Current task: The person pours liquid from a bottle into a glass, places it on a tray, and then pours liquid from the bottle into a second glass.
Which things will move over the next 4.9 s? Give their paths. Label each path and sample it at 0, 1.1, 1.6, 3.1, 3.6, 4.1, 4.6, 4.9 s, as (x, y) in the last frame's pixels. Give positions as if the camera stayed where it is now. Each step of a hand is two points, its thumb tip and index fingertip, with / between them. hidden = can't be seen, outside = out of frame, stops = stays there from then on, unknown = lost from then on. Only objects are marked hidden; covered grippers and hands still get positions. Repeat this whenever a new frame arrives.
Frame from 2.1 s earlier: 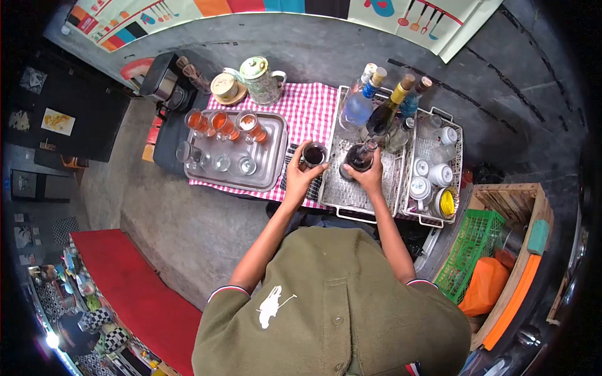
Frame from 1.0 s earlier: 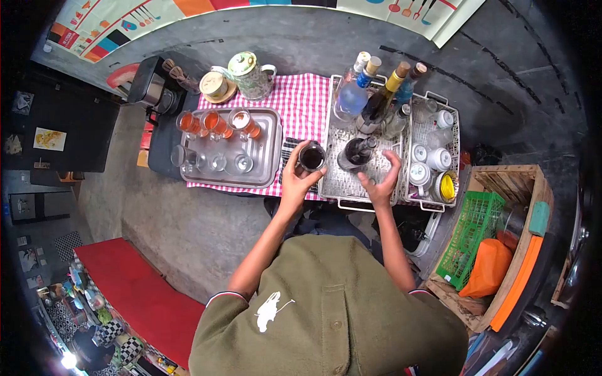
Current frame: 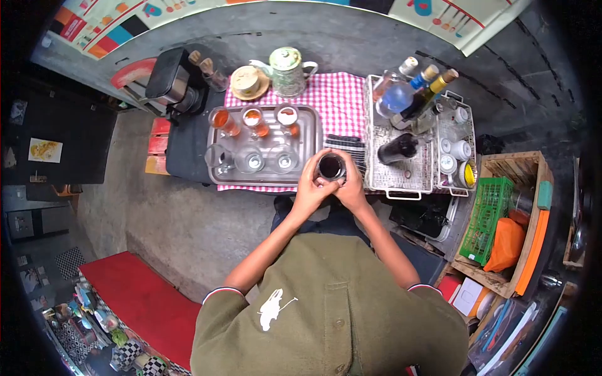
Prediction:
small clear glass: (330, 167) (268, 157) (240, 154) (222, 167) (210, 159) (205, 163) stops
left hand: (340, 183)/(328, 150) (223, 170)/(217, 160) (223, 170)/(199, 143) (227, 170)/(224, 143) (217, 174)/(214, 142) (214, 182)/(212, 151) (216, 180)/(211, 151) unknown
right hand: (318, 180)/(334, 151) (258, 169)/(268, 143) (231, 165)/(242, 140) (212, 177)/(230, 158) (199, 169)/(218, 148) (199, 173)/(211, 149) (199, 175)/(209, 153) (197, 176)/(205, 154)

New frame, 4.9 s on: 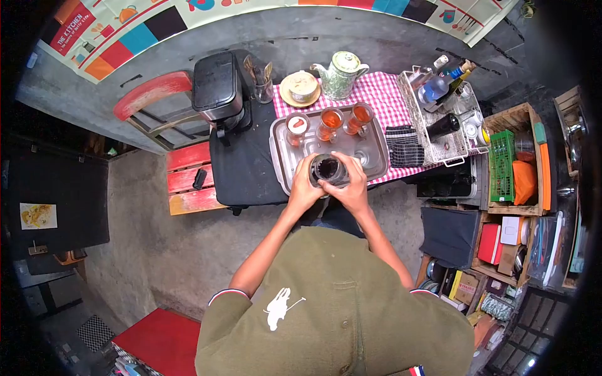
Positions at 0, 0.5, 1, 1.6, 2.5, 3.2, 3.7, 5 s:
small clear glass: (330, 168) (332, 171) (333, 174) (329, 175) (317, 173) (316, 171) (317, 170) (324, 166)
clear drinking glass: (322, 171) (322, 173) (324, 175) (320, 176) (309, 173) (308, 172) (309, 172) (316, 168)
right hand: (323, 182)/(335, 154) (325, 183)/(335, 155) (326, 188)/(335, 159) (321, 189)/(330, 161) (312, 186)/(318, 157) (312, 185)/(316, 156) (313, 184)/(317, 156) (319, 181)/(323, 152)

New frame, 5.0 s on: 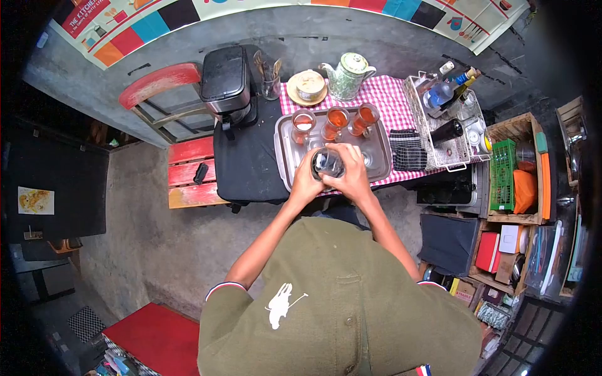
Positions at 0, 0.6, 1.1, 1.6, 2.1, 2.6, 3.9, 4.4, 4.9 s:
small clear glass: (329, 162) (328, 161) (327, 163) (327, 163) (326, 162) (325, 162) (327, 156) (335, 149) (343, 150)
left hand: (331, 177)/(319, 149) (331, 177)/(318, 147) (329, 178)/(318, 149) (328, 178)/(317, 149) (330, 178)/(317, 148) (330, 177)/(314, 147) (331, 176)/(321, 146) (334, 177)/(321, 147) (322, 172)/(306, 144)
right hand: (324, 176)/(329, 147) (324, 175)/(329, 146) (324, 177)/(327, 148) (324, 178)/(325, 148) (324, 177)/(323, 147) (324, 175)/(320, 146) (325, 173)/(328, 142) (325, 157)/(336, 141) (332, 154)/(339, 141)

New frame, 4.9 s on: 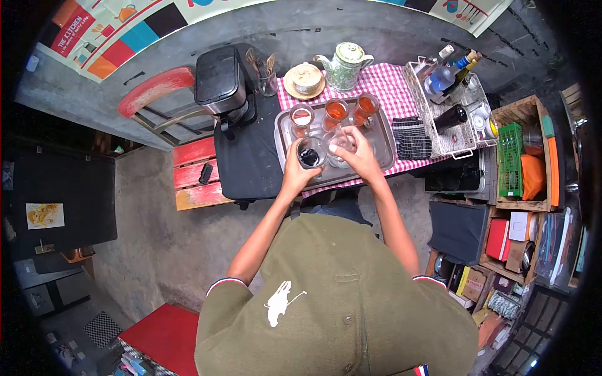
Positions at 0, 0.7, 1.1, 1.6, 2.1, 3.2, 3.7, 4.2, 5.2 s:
small clear glass: (341, 144) (344, 150) (348, 155) (351, 161) (355, 164) (412, 158) (445, 146) (446, 125) (446, 116)
left hand: (323, 167)/(305, 139) (318, 165)/(299, 141) (319, 166)/(302, 143) (320, 166)/(304, 142) (321, 167)/(304, 141) (417, 176)/(404, 144) (449, 160)/(441, 134) (449, 137)/(447, 112) (454, 122)/(444, 106)
right hand: (329, 149)/(337, 135) (337, 159)/(348, 143) (342, 163)/(354, 149) (346, 166)/(357, 153) (348, 168)/(360, 155) (411, 172)/(417, 148) (446, 158)/(452, 137) (456, 137)/(461, 121) (443, 129)/(453, 109)

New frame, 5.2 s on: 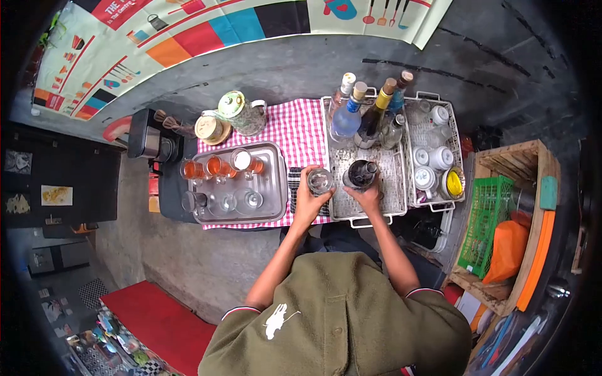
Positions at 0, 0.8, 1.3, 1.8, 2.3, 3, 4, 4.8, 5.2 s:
dark bottle with pink label: (360, 175) (361, 174) (360, 175) (368, 178) (380, 193) (368, 211) (369, 215) stops
small clear glass: (320, 181) (327, 184) (323, 179) (327, 180) (330, 179) stops
left hand: (333, 190)/(319, 168) (340, 194)/(326, 170) (335, 187)/(320, 165) (342, 191)/(324, 164) (344, 192)/(327, 163) (348, 194)/(333, 161) (343, 193)/(332, 165) stops
right hand: (344, 188)/(371, 161) (345, 185)/(359, 166) (344, 189)/(358, 169) (352, 197)/(363, 175) (366, 216)/(378, 183) (362, 234)/(370, 202) (363, 236)/(373, 202) (364, 236)/(374, 205) (364, 237)/(372, 210)

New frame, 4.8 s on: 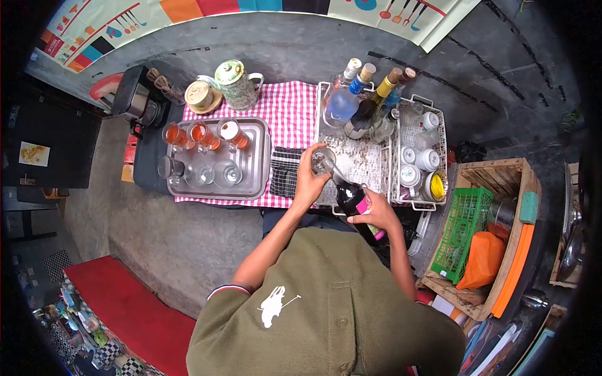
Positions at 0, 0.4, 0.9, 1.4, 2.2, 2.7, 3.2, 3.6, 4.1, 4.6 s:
right hand: (349, 221)/(360, 193) (349, 222)/(358, 197) (349, 222)/(358, 203) stops

